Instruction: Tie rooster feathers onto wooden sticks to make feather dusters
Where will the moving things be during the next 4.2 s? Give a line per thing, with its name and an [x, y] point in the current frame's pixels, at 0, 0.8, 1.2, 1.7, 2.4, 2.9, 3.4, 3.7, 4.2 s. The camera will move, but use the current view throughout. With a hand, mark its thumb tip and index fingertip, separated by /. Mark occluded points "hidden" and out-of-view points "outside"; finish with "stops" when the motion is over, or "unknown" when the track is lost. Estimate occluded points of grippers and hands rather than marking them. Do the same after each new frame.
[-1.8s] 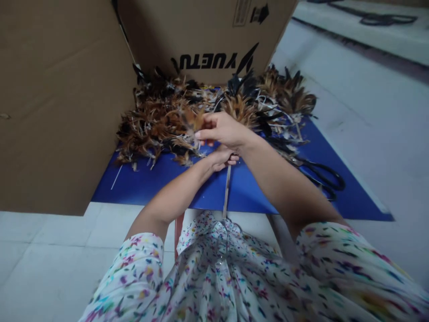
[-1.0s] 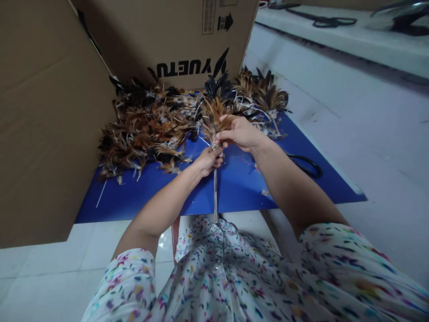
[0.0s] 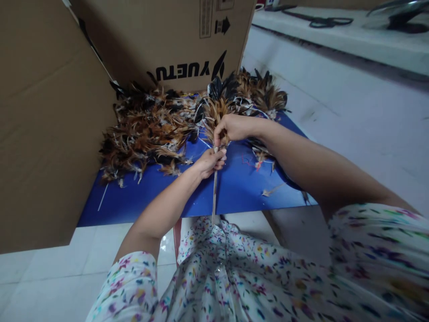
feather duster on wooden stick: [216, 118] [219, 117] [217, 121] [220, 126] [222, 120] [232, 115] [230, 116] [229, 119] [226, 118]
left hand: [227, 151]/[222, 155] [226, 150]/[221, 153] [224, 149]/[221, 154] [223, 151]/[220, 155] [226, 153]/[224, 152] [217, 140]/[227, 146] [223, 139]/[228, 148] [232, 146]/[225, 153] [233, 146]/[226, 155]
right hand: [220, 146]/[217, 147] [221, 146]/[215, 152] [226, 136]/[212, 133] [219, 148]/[225, 159] [211, 138]/[214, 146] [221, 128]/[216, 139] [219, 130]/[210, 142] [217, 132]/[206, 145] [217, 133]/[209, 146]

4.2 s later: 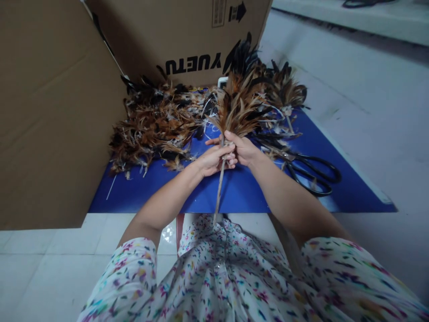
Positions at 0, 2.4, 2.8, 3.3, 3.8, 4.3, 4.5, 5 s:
feather duster on wooden stick: [233, 115] hidden [221, 110] [220, 115] [222, 113] [224, 115] stops
brown feather tuft: hidden [131, 156] [155, 121] [227, 111] [227, 114] [228, 116] stops
right hand: [223, 130]/[215, 143] [147, 163]/[145, 160] [159, 141]/[172, 137] [221, 130]/[224, 127] [219, 136]/[228, 137] [218, 139]/[226, 139] stops

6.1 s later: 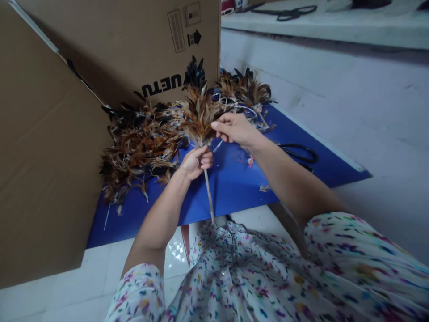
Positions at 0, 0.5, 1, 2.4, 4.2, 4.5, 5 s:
feather duster on wooden stick: [200, 125] [195, 122] [208, 123] [182, 118] [163, 121] [165, 121] [180, 120]
left hand: [209, 147]/[204, 152] [203, 144]/[199, 148] [213, 150]/[208, 155] [190, 135]/[191, 142] [182, 134]/[176, 146] [184, 134]/[179, 145] [196, 137]/[189, 148]
right hand: [210, 126]/[216, 130] [213, 145]/[213, 145] [208, 145]/[213, 145] [217, 142]/[213, 139] unknown

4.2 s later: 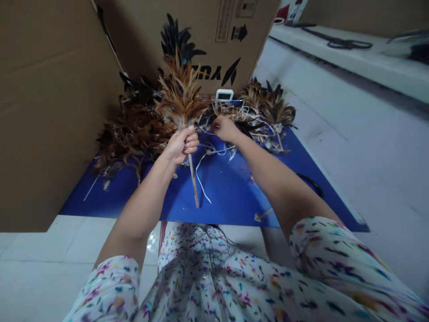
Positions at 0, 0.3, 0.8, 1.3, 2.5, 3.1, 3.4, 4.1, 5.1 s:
feather duster on wooden stick: [182, 106] [184, 106] [201, 110] [210, 111] [218, 116] [221, 117] [225, 115] [268, 146] [296, 117]
white string: hidden [217, 149] [220, 147] [217, 148] [218, 148] [219, 149] [223, 152] [218, 149] [245, 189]
left hand: [197, 126]/[187, 136] [199, 127]/[190, 136] [212, 134]/[200, 144] [218, 138]/[203, 149] [224, 145]/[212, 152] [228, 145]/[211, 153] [231, 147]/[211, 153] [243, 171]/[237, 176] [258, 184]/[220, 190]

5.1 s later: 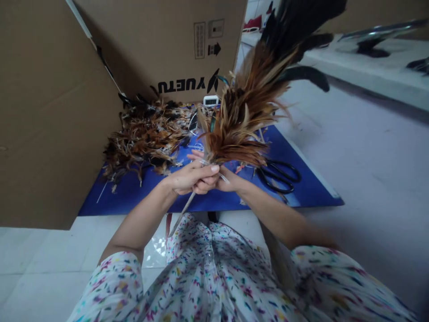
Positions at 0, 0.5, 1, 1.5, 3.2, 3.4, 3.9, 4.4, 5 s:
feather duster on wooden stick: [241, 118] [242, 126] [237, 128] [230, 131] [239, 124] [234, 130] [222, 137] [223, 135] [228, 137]
white string: [218, 174] [218, 176] [221, 173] [218, 172] [217, 177] [214, 176] [208, 177] [216, 175] [224, 171]
left hand: [223, 167]/[202, 178] [219, 169]/[201, 177] [225, 167]/[205, 174] [224, 163]/[207, 172] [219, 164]/[214, 179] [214, 165]/[212, 180] [207, 166]/[207, 179] [209, 161]/[201, 173] [214, 153]/[209, 164]

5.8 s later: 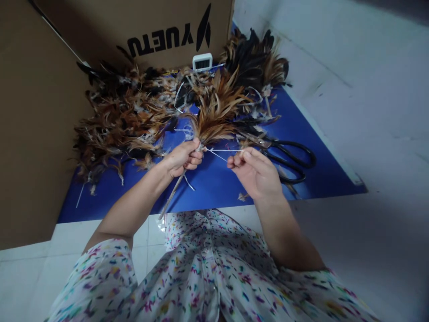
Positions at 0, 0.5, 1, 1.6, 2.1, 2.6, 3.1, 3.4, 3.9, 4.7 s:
feather duster on wooden stick: [216, 115] [214, 121] [211, 119] [206, 117] [203, 115] [205, 119] [209, 120] [211, 119] stops
white string: [216, 152] [214, 157] [209, 155] [204, 152] stops
left hand: [201, 138]/[201, 149] [201, 143]/[203, 154] [203, 139]/[201, 153] [200, 140]/[197, 151] [198, 138]/[198, 150] [200, 139]/[201, 151] [207, 156]/[202, 154] [204, 155]/[201, 157] [195, 149]/[196, 160] [202, 152]/[196, 146]
right hand: [243, 153]/[243, 160] [225, 159]/[227, 156] [213, 158]/[212, 164] [209, 151]/[206, 155] [203, 148]/[202, 150] [202, 149]/[203, 152] [202, 150]/[205, 152] [202, 150]/[206, 153] [197, 150]/[208, 154] [197, 148]/[209, 153]

